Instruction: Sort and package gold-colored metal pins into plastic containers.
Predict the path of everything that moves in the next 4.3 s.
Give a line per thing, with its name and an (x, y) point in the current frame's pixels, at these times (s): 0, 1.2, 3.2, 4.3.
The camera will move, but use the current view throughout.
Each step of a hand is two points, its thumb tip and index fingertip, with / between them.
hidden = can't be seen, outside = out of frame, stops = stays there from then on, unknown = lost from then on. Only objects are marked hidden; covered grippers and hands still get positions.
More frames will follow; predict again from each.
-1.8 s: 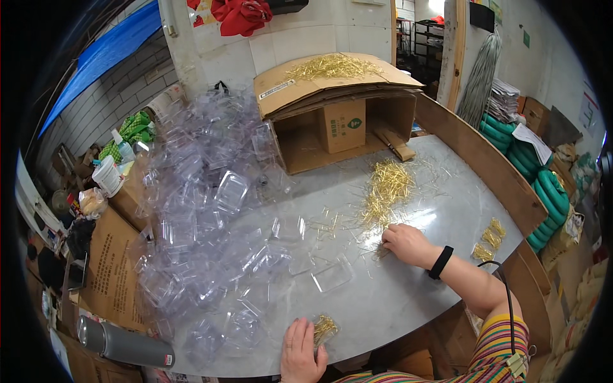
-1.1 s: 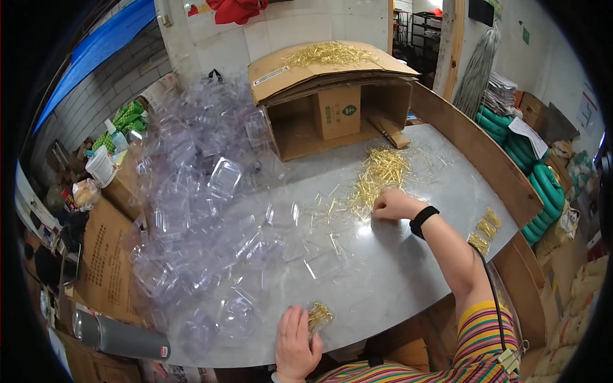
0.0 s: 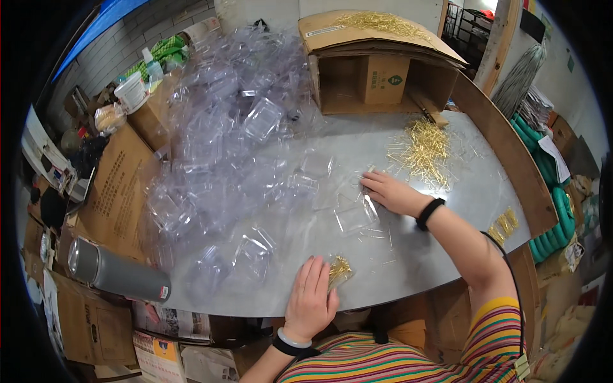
clear plastic tray of gold pins: (339, 269) (331, 272) (326, 253) (326, 253)
small bunch of gold pins: (366, 196) (388, 235) (385, 278) (383, 278)
left hand: (331, 291)/(326, 266) (325, 290)/(318, 262) (369, 294)/(372, 265) (372, 296)/(374, 262)
right hand: (370, 197)/(362, 182) (373, 263)/(374, 239) (410, 248)/(400, 230) (402, 288)/(392, 269)

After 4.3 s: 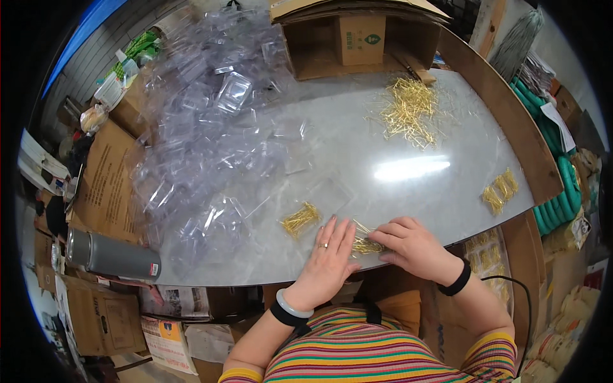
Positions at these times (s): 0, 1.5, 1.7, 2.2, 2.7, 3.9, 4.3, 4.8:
clear plastic tray of gold pins: (300, 219) (300, 219) (300, 219) (300, 219) (300, 219) (295, 219) (295, 296) (318, 296)
small bunch of gold pins: (365, 244) (335, 252) (342, 252) (333, 252) (321, 256) (322, 254) (322, 253) (316, 290)
left hand: (356, 264)/(355, 226) (328, 271)/(324, 240) (335, 268)/(334, 237) (327, 266)/(325, 233) (320, 275)/(310, 239) (280, 226)/(282, 233) (279, 299)/(274, 291) (305, 291)/(316, 280)
right hand: (386, 255)/(373, 234) (360, 263)/(346, 239) (352, 266)/(348, 232) (347, 263)/(337, 234) (343, 268)/(331, 243) (344, 259)/(333, 247) (344, 258)/(334, 246) (341, 296)/(325, 283)

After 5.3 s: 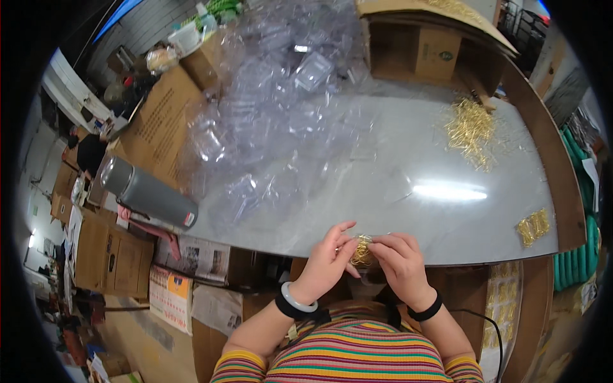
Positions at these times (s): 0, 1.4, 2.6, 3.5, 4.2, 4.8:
clear plastic tray of gold pins: (361, 253) (380, 237) (377, 238) (371, 237) (388, 238) (384, 237)
left hand: (353, 241)/(358, 226) (368, 248)/(370, 224) (372, 247)/(372, 223) (366, 266)/(366, 228) (376, 264)/(379, 232) (372, 265)/(376, 231)
right hand: (379, 257)/(373, 245) (393, 249)/(403, 228) (386, 249)/(385, 225) (378, 256)/(382, 227) (463, 158)/(457, 144) (457, 155)/(454, 149)

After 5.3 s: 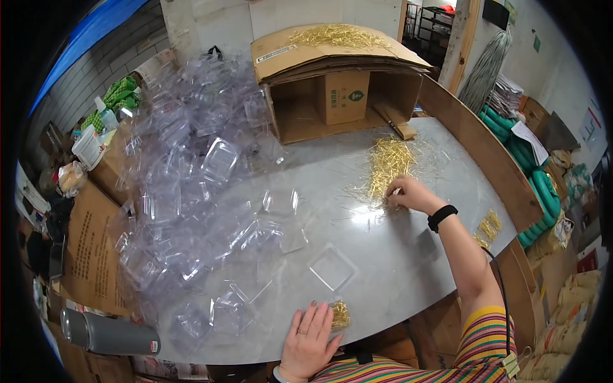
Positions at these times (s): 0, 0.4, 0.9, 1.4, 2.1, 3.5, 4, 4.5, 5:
clear plastic tray of gold pins: (338, 315) (339, 313) (337, 312) (330, 308) (326, 307) (316, 306) stops
small bunch of gold pins: hidden hidden (368, 250) (377, 250) (378, 273) (377, 303) (378, 303) (373, 305) (371, 309)
left hand: (338, 337)/(330, 311) (337, 336)/(330, 310) (336, 332)/(329, 307) (327, 326)/(318, 304) (324, 325)/(314, 303) (369, 328)/(360, 300) (368, 323)/(368, 295) (363, 321)/(362, 296) (358, 319)/(363, 301)
right hand: (399, 191)/(396, 187) (358, 172)/(350, 165) (373, 275)/(370, 252) (382, 264)/(378, 239) (374, 313)/(371, 276) (395, 302)/(391, 293) (389, 311)/(393, 296) (396, 310)/(391, 303) (381, 317)/(377, 290)

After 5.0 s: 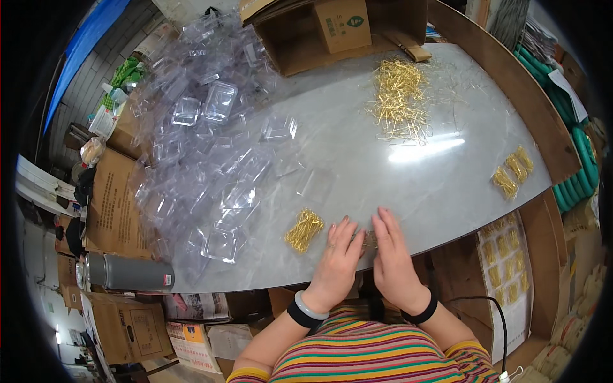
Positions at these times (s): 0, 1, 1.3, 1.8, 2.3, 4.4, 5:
clear plastic tray of gold pins: (304, 230) (304, 230) (304, 230) (308, 228) (320, 298) (343, 252) (341, 254)
small bunch of gold pins: (370, 240) (363, 244) (360, 249) (351, 249) (352, 251) hidden hidden
left hand: (357, 252)/(362, 230) (351, 256)/(354, 220) (346, 260)/(353, 228) (286, 242)/(292, 244) (297, 297)/(302, 302) (346, 271)/(337, 239) (344, 271)/(335, 240)
right hand: (381, 252)/(374, 217) (359, 261)/(357, 227) (367, 255)/(361, 245) (370, 252)/(362, 242) (372, 253)/(364, 243) (359, 261)/(352, 236) (350, 259)/(347, 227)

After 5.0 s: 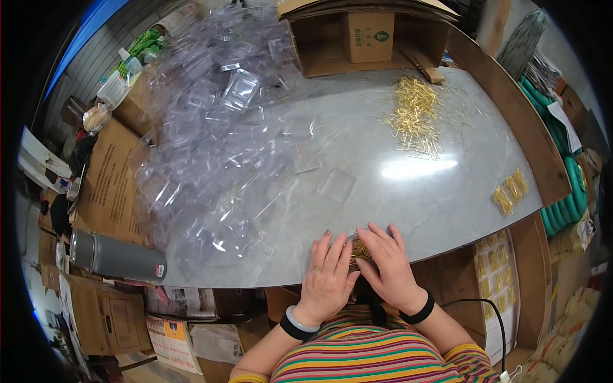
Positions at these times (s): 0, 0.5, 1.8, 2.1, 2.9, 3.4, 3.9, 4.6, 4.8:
clear plastic tray of gold pins: (358, 254) (347, 258) (501, 208) (501, 208) (501, 208) (501, 208) (501, 208) (501, 208) hidden
large tangled pile of gold pins: (416, 114) (416, 114) (412, 105) (421, 110) (393, 148) (373, 123) (363, 75) (390, 49) (393, 60)
left hand: (354, 272)/(349, 241) (359, 287)/(342, 238) (320, 258)/(309, 229) (324, 263)/(313, 238) (325, 257)/(320, 235) (291, 176)/(292, 152) (338, 55)/(355, 59) (338, 55)/(346, 53) (337, 56)/(347, 58)
right hand: (362, 261)/(364, 229) (354, 276)/(352, 239) (408, 116)/(422, 107) (415, 102)/(428, 95) (405, 135)/(420, 124) (386, 90)/(393, 73) (425, 56)/(421, 55) (424, 49)/(415, 44) (423, 50)/(408, 47)

